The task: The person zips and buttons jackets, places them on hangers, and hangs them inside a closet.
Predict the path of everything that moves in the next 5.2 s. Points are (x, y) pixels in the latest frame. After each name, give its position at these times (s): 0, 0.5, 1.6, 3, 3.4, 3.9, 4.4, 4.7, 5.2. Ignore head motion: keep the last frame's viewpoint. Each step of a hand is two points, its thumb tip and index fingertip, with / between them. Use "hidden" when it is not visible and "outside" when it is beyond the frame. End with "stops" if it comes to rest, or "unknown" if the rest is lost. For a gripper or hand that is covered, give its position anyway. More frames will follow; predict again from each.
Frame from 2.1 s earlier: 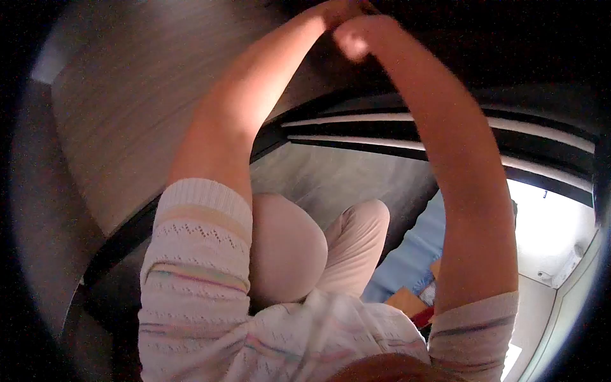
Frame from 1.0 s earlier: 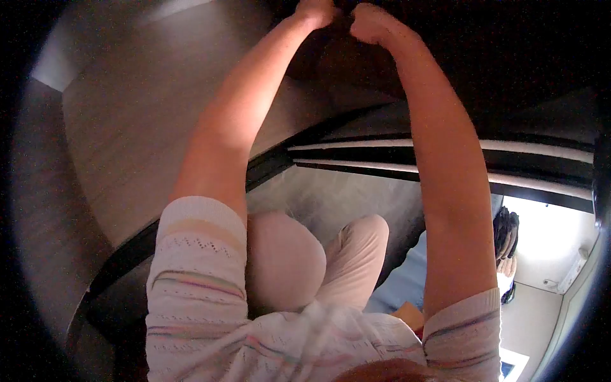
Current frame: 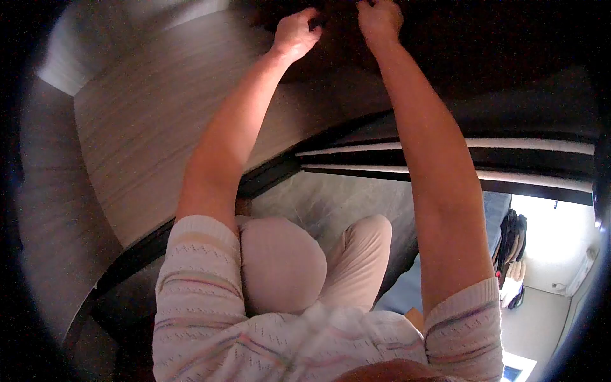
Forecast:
dark brown jacket: (348, 43) (350, 49) (345, 56) (344, 47) (356, 57) (358, 59) (367, 62) (378, 69) (386, 71)
left hand: (319, 27)/(317, 11) (323, 32)/(320, 22) (330, 39)/(323, 32) (322, 27)/(313, 20) (341, 45)/(328, 35) (339, 48)/(327, 37) (337, 36)/(318, 20) (334, 22)/(327, 21) (337, 40)/(327, 26)
right hand: (361, 5)/outside (350, 7)/outside (353, 20)/(361, 17) (346, 24)/(343, 16) (361, 31)/(358, 29) (345, 25)/(344, 25) (351, 28)/(351, 29) (357, 39)/(360, 42) (382, 21)/(379, 19)

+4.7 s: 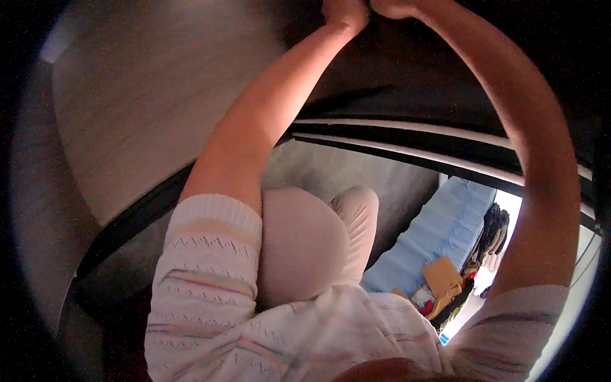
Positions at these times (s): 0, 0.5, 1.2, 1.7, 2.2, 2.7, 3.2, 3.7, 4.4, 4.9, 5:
dark brown jacket: (396, 43) (409, 47) (429, 39) (437, 39) (509, 84) (485, 87) (461, 54) (454, 72) (464, 88) stops
left hand: outside (360, 6)/outside (370, 16)/outside (375, 20)/outside (449, 42)/(479, 22) (464, 60)/(458, 50) (422, 14)/(425, 12) (421, 49)/(415, 21) (452, 59)/(461, 55) (471, 59)/(474, 54) (468, 53)/(474, 49)
right hand: (381, 9)/(381, 13) outside outside/(443, 3) outside outside (384, 215)/(382, 209) (350, 208)/(348, 204) (345, 211)/(344, 208) (344, 214)/(343, 211) stops

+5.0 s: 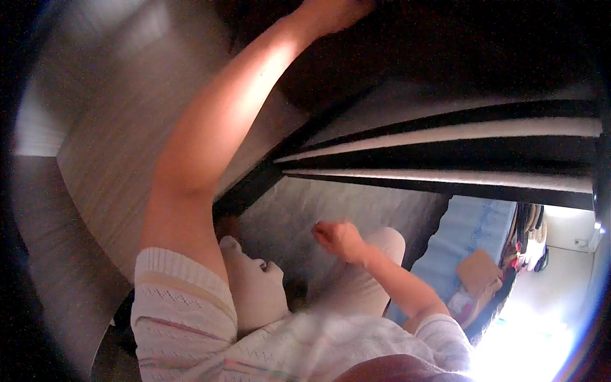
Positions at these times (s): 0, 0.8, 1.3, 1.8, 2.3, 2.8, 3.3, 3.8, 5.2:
dark brown jacket: (391, 43) (395, 28) (389, 38) (384, 44) (389, 35) (386, 20) (362, 6) (363, 4) outside
left hand: outside outside (341, 8)/outside (339, 46)/(318, 41) (343, 38)/(323, 30) (323, 27)/(308, 8) (300, 13)/outside (295, 2)/outside (278, 4)/outside
right hand: (316, 234)/(317, 231) (316, 239)/(314, 236) (311, 239)/(312, 236) (311, 236)/(311, 233) (318, 210)/(311, 197) outside outside outside outside

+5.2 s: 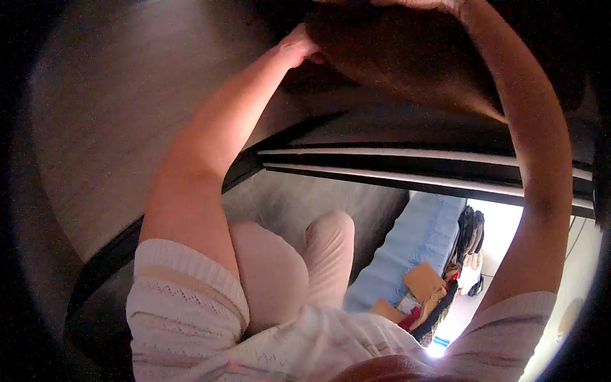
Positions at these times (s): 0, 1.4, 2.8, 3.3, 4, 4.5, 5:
dark brown jacket: (406, 57) (386, 72) (387, 60) (440, 99) (425, 118) outside hidden
left hand: (335, 41)/(336, 30) (323, 68)/(337, 51) (308, 104)/(312, 92) (411, 126)/(415, 96) (416, 112)/(416, 86) (269, 42)/(278, 21) (222, 33)/(225, 20)
right hand: (372, 0)/outside (354, 33)/(367, 31) (281, 202)/(276, 192) (340, 232)/(339, 227) (364, 255)/(362, 251) (405, 290)/(407, 285) (408, 323)/(419, 318)

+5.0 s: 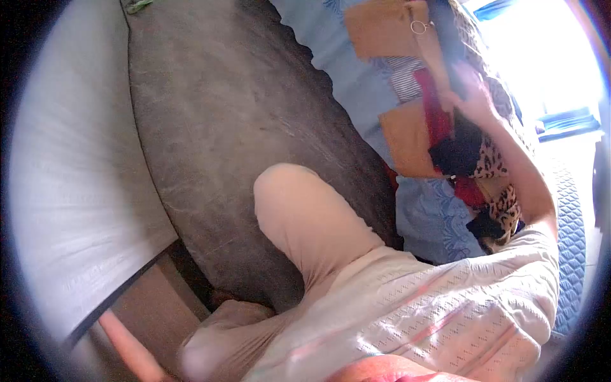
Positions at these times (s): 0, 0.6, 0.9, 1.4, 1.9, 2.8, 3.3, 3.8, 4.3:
leopard-print jacket with black collar: (489, 158) (489, 158) (489, 158) (489, 158) (489, 158) (500, 64) (491, 57) (516, 37) (535, 14)
pink clothes hanger: hidden hidden hidden (516, 86) (505, 100) (520, 34) (514, 50) (547, 72) (555, 63)
left hand: (84, 253)/(77, 248) (129, 311)/(132, 308) (194, 317)/(197, 323) (414, 144)/(391, 142) (459, 113)/(442, 111) (513, 63)/(504, 61) (513, 78)/(511, 82) outside unknown
right hand: (453, 83)/(455, 63) (464, 103)/(473, 89) (459, 101)/(468, 82) (467, 107)/(466, 92) (501, 111)/(499, 115) (514, 40)/(510, 43) (510, 36)/(505, 38) (544, 65)/(541, 68) (551, 65)/(545, 67)

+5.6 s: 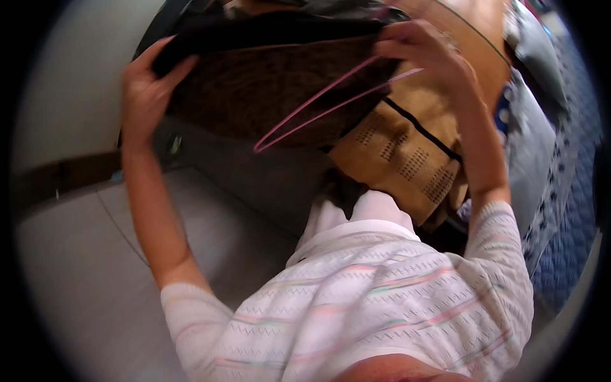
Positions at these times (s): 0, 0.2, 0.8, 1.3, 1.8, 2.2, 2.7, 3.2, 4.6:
leopard-print jacket with black collar: (272, 86) (287, 76) (303, 92) (303, 90) (282, 77) (255, 55) (242, 46) (249, 37) (381, 108)
pink clothes hanger: (368, 72) (372, 41) (341, 60) (351, 62) (348, 38) outside outside outside (446, 85)
left hand: (193, 57)/(186, 43) (191, 47)/(191, 37) (296, 107)/(292, 71) (253, 74)/(251, 56) (185, 30)/outside (123, 15)/outside unknown
right hand: (376, 51)/(377, 53) (387, 6)/(381, 6) (321, 38)/(332, 41) (339, 37)/(343, 39) (376, 38)/(373, 20) (411, 7)/outside outside (211, 132)/(226, 81) (462, 124)/(459, 127)

